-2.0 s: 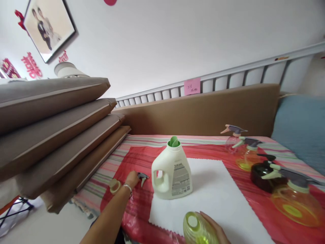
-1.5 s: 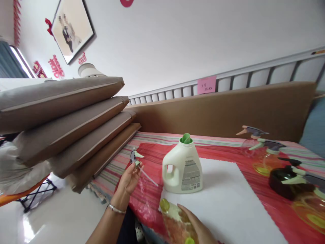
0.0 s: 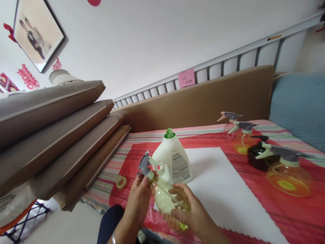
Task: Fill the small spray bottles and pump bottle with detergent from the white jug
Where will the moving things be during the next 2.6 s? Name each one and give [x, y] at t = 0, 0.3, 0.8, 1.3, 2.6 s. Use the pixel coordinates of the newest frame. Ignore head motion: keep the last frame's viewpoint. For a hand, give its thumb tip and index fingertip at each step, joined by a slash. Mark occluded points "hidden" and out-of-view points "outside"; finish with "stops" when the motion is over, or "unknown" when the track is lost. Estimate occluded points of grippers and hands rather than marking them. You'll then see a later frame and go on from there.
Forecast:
small yellow spray bottle: [170, 201] [173, 206] [165, 196] [163, 195] [161, 198]
small gray trigger spray head: [145, 165] [145, 167] [134, 161] [134, 162] [133, 165]
left hand: [148, 175]/[146, 172] [150, 181]/[148, 172] [140, 172]/[134, 170] [139, 173]/[134, 169] [139, 176]/[136, 168]
right hand: [171, 208]/[173, 186] [182, 186]/[173, 192] [183, 194]/[176, 182] [180, 195]/[173, 186] [179, 203]/[167, 190]

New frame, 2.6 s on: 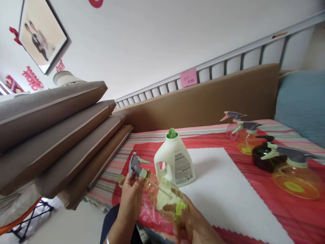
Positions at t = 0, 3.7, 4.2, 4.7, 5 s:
small yellow spray bottle: [165, 198] [139, 148] stops
small gray trigger spray head: [136, 165] [133, 138] stops
wide yellow spray bottle: [297, 180] [226, 193] [212, 204] [194, 219] [193, 202]
gray and pale green trigger spray head: [292, 155] [221, 166] [189, 216] [168, 181] [163, 172]
left hand: [142, 176]/[139, 168] [193, 200]/[188, 181] [194, 235]/[192, 191] [171, 186]/[166, 161] [170, 175]/[155, 154]
right hand: [183, 204]/[170, 190] [222, 197]/[223, 170] unknown

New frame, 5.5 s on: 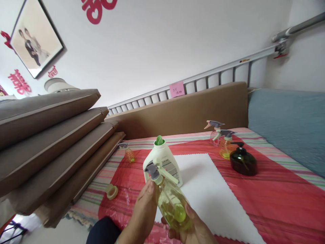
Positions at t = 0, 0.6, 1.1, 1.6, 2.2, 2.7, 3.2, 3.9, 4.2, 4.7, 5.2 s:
wide yellow spray bottle: [173, 205] [172, 210] [173, 205] [172, 205] [176, 206] [192, 190] [200, 180] [248, 170] [248, 172] [240, 168] [237, 167]
gray and pale green trigger spray head: [154, 172] [151, 172] [146, 177] [132, 167] [130, 171] [132, 169] [143, 159] [158, 146] [161, 147] stops
white detergent jug: [162, 163] [162, 163] [162, 163] [162, 163] [162, 163] [162, 163] [167, 165] [175, 170] stops
left hand: [154, 180]/[161, 173] [157, 185]/[163, 176] [157, 183]/[157, 175] [141, 172]/[145, 167] [139, 174]/[140, 169] [133, 165]/[139, 165] unknown
right hand: [185, 200]/[171, 194] [186, 204]/[167, 196] [186, 208]/[176, 189] [185, 203]/[175, 190] [187, 201]/[177, 190] [203, 185]/[192, 182] [212, 177]/[202, 171] [274, 166]/[256, 154] [266, 168]/[264, 157] [245, 166]/[253, 154] [230, 173]/[243, 150]

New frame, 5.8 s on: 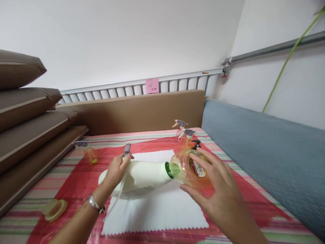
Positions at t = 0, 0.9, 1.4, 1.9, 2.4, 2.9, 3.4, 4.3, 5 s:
wide yellow spray bottle: [192, 169] [196, 172] [194, 170] [192, 168] [191, 167] [151, 194] [133, 208] [133, 204] [134, 204]
gray and pale green trigger spray head: [127, 150] [126, 151] [125, 152] [103, 149] [100, 161] [88, 164] [51, 172] [97, 180] [100, 180]
white detergent jug: [139, 178] [140, 179] [140, 182] [120, 177] [123, 171] [126, 168] stops
left hand: [130, 154]/[133, 159] [129, 155]/[132, 160] [126, 156]/[130, 161] [105, 152]/[111, 158] [99, 157]/[106, 162] [86, 160]/[97, 162] [49, 170]/[68, 163] [97, 182]/[110, 174] [102, 180]/[116, 177]
right hand: [185, 179]/[191, 155] [191, 179]/[196, 156] unknown

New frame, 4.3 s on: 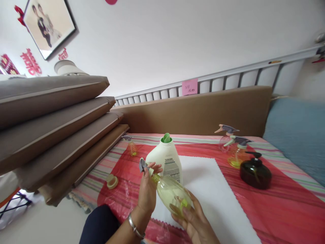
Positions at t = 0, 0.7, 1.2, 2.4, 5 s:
wide yellow spray bottle: [173, 196] [174, 195] [174, 198] [165, 208] [121, 156]
gray and pale green trigger spray head: [145, 166] [148, 167] [148, 169] [139, 169] [117, 142]
left hand: [145, 168]/[154, 164] [150, 166]/[160, 168] [153, 170]/[162, 175] [146, 173]/[153, 177] [122, 147]/[121, 143]
right hand: [184, 202]/[185, 190] [186, 203]/[189, 190] [187, 202]/[188, 192] [180, 196]/[163, 213] unknown

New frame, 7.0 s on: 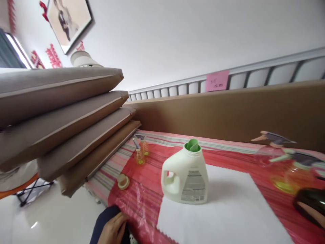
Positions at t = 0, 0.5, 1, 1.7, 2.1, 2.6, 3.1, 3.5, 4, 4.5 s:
black pump head: hidden hidden outside [135, 220] [144, 220] [144, 227] [142, 232] [137, 230] [138, 239] outside
left hand: [126, 222]/[131, 218] [140, 232]/[143, 218] outside/[189, 241] [154, 222]/[161, 209] [156, 225]/[157, 205] [153, 241]/[159, 208] outside/[158, 211] [156, 241]/[157, 214] outside/[159, 212] outside/[135, 231]

